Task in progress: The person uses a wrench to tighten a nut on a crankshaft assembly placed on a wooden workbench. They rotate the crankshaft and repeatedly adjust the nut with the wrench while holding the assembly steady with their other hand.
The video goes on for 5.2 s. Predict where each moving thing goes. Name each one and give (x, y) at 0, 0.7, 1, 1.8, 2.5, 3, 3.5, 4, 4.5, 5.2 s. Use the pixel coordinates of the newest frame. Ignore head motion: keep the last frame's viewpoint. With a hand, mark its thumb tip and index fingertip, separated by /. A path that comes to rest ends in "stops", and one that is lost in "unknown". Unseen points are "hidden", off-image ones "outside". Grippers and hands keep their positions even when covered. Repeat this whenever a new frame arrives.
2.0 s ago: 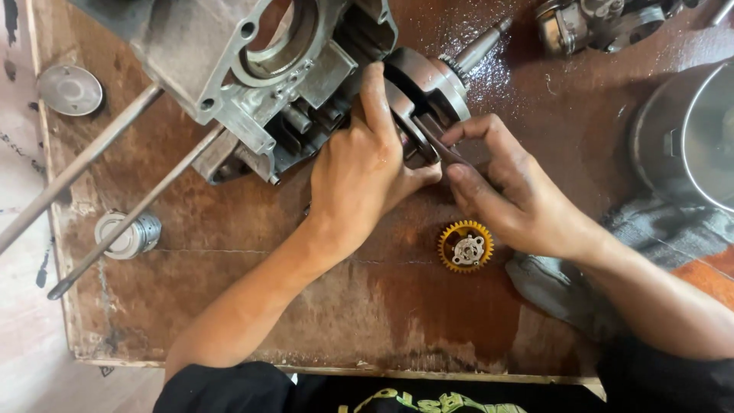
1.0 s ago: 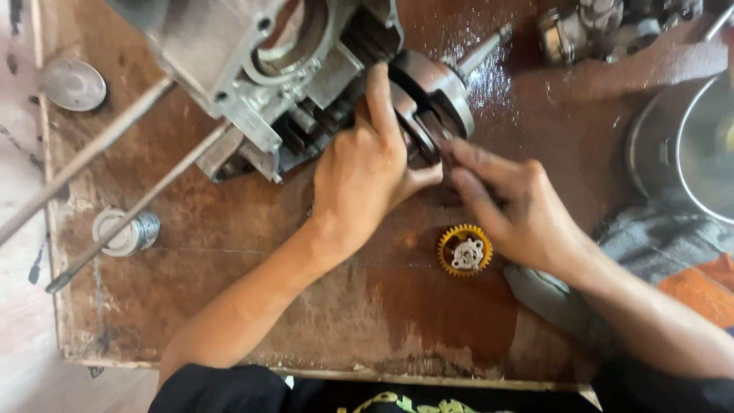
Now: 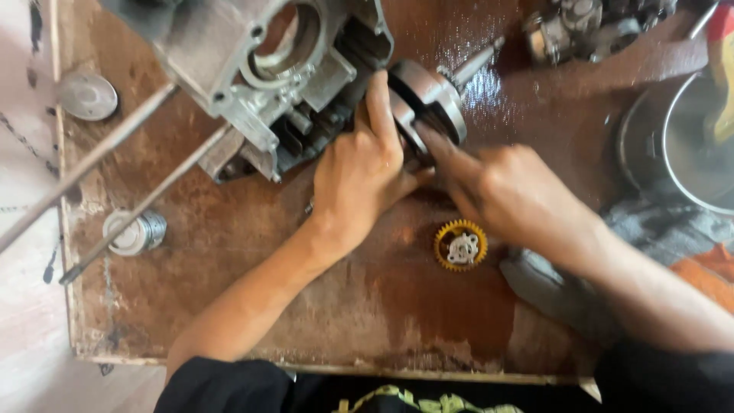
steel crankshaft with connecting rod: (420, 109) (413, 102) (410, 104) (413, 104) (412, 100) (412, 101) (409, 97) (409, 98) (411, 102) (409, 108)
dark flat strip tool (folded sandpaper): (437, 128) (435, 128) (441, 140) (434, 108) (432, 104) (431, 110) (431, 108) (425, 104) (590, 116) outside
left hand: (429, 177)/(369, 69) (416, 171)/(361, 66) (420, 169)/(361, 65) (435, 170)/(359, 64) (430, 167)/(361, 65) (424, 167)/(359, 63) (429, 163)/(355, 62) (431, 160)/(358, 66) (426, 156)/(359, 60) (424, 165)/(358, 64)
right hand: (449, 180)/(428, 124) (472, 168)/(425, 118) (475, 187)/(433, 131) (449, 168)/(425, 110) (449, 172)/(433, 105) (449, 159)/(441, 124) (446, 162)/(441, 122) (442, 148)/(440, 113) outside (704, 155)/(717, 142)

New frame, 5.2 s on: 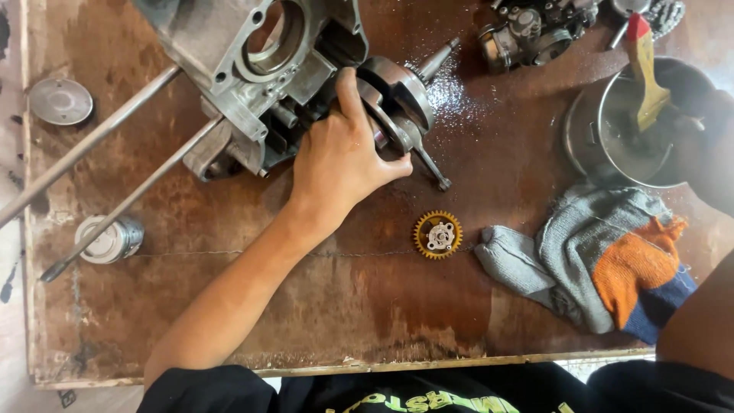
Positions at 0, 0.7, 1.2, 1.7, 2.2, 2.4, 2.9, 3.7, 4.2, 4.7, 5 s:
dark flat strip tool (folded sandpaper): (686, 124) (416, 121) (423, 134) (430, 140) (426, 139) (416, 123) (416, 131) (423, 139) (417, 126) (408, 103) (408, 103)
right hand: (629, 147)/(637, 137) (418, 168)/(404, 113) (437, 177)/(412, 129) (441, 182)/(414, 140) (440, 177)/(412, 124) (429, 174)/(405, 117) (431, 155)/(421, 138) (431, 170)/(416, 139) (428, 160)/(415, 135) (437, 153)/(412, 107) (432, 158)/(407, 104)

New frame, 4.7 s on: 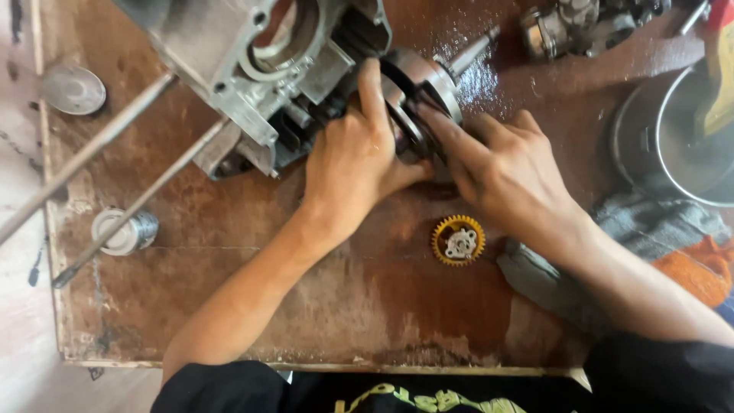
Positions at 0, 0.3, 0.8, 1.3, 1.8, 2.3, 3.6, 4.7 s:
dark flat strip tool (folded sandpaper): (431, 103) (431, 104) (452, 126) (437, 104) (434, 96) (433, 97) (435, 120) (427, 97)
left hand: (426, 168)/(362, 60) (434, 164)/(362, 58) (433, 170)/(362, 59) (432, 165)/(360, 48) (434, 161)/(362, 56) (435, 166)/(365, 58) (430, 165)/(361, 56) (441, 175)/(361, 60)
right hand: (461, 161)/(434, 110) (454, 167)/(429, 106) (478, 178)/(446, 135) (466, 170)/(450, 107) (452, 172)/(441, 101) (447, 167)/(437, 99) (460, 188)/(428, 115) (451, 167)/(428, 103)

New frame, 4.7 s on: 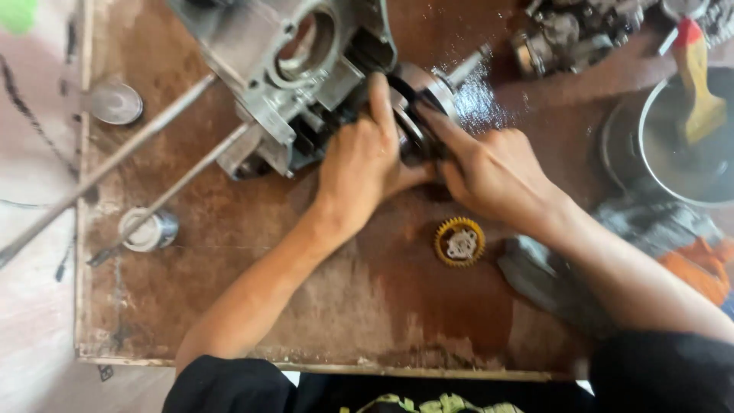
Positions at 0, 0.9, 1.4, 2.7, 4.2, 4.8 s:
dark flat strip tool (folded sandpaper): (429, 106) (437, 120) (448, 133) hidden (452, 141) (503, 89)
left hand: (443, 175)/(371, 76) (442, 170)/(370, 77) (437, 165)/(368, 70) (433, 165)/(377, 73) (442, 170)/(376, 86) (441, 167)/(360, 76)
right hand: (451, 168)/(430, 110) (450, 187)/(434, 124) (463, 195)/(442, 132) (698, 169)/(694, 145) (474, 195)/(455, 134) (509, 127)/(516, 62)

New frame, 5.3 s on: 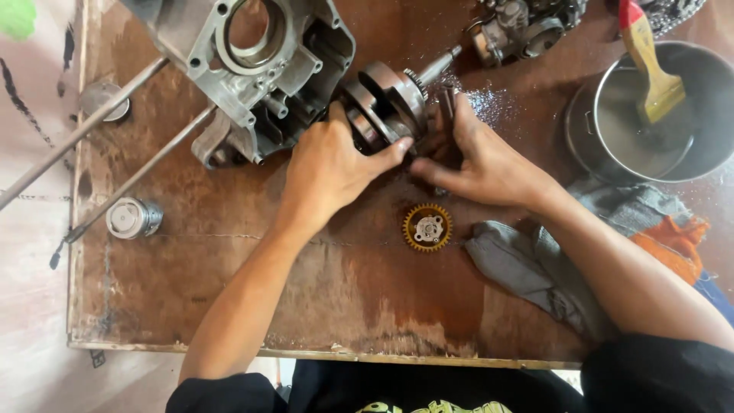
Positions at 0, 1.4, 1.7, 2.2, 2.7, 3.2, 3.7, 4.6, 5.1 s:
steel crankshaft with connecting rod: (385, 109) (388, 99) (387, 94) (396, 113) (396, 113) (401, 117) stops
dark flat strip tool (folded sandpaper): (447, 108) (589, 136) (455, 124) (454, 131) (497, 121) (544, 109) (418, 136) stops
left hand: (408, 147)/(350, 124) (404, 156)/(337, 71) (412, 147)/(334, 68) (417, 165)/(349, 96) (419, 162)/(355, 78) (422, 169)/(357, 82) (416, 177)/(355, 84) (417, 170)/(348, 88) (410, 174)/(349, 88)
right hand: (419, 167)/(437, 106) (569, 160)/(593, 138) (436, 159)/(457, 142) (436, 162)/(449, 140) (642, 145)/(641, 131) (564, 154)/(558, 113) (431, 170)/(413, 135) (452, 181)/(426, 133) (446, 174)/(422, 137)

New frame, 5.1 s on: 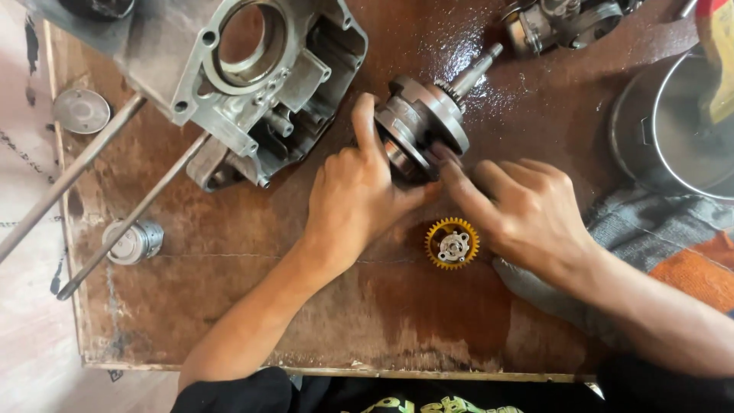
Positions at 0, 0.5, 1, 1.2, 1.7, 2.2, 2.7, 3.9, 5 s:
steel crankshaft with connecting rod: (421, 127) (427, 135) (420, 110) (415, 113) (414, 108) (414, 109) (414, 110) (405, 107) (408, 106)
dark flat strip tool (folded sandpaper): (445, 155) (458, 163) (442, 134) (442, 142) (435, 134) (436, 137) (434, 139) (655, 113) hidden
left hand: (431, 191)/(360, 96) (440, 196)/(361, 99) (429, 182)/(370, 82) (429, 177)/(365, 79) (428, 179)/(356, 79) (430, 182)/(359, 80) (426, 183)/(357, 78) (424, 164)/(352, 68) (429, 167)/(358, 69)
right hand: (474, 195)/(447, 155) (474, 214)/(448, 149) (474, 194)/(454, 144) (483, 196)/(465, 153) (478, 187)/(446, 134) (458, 183)/(440, 138) (450, 177)/(430, 136) (684, 135)/(678, 123) unknown

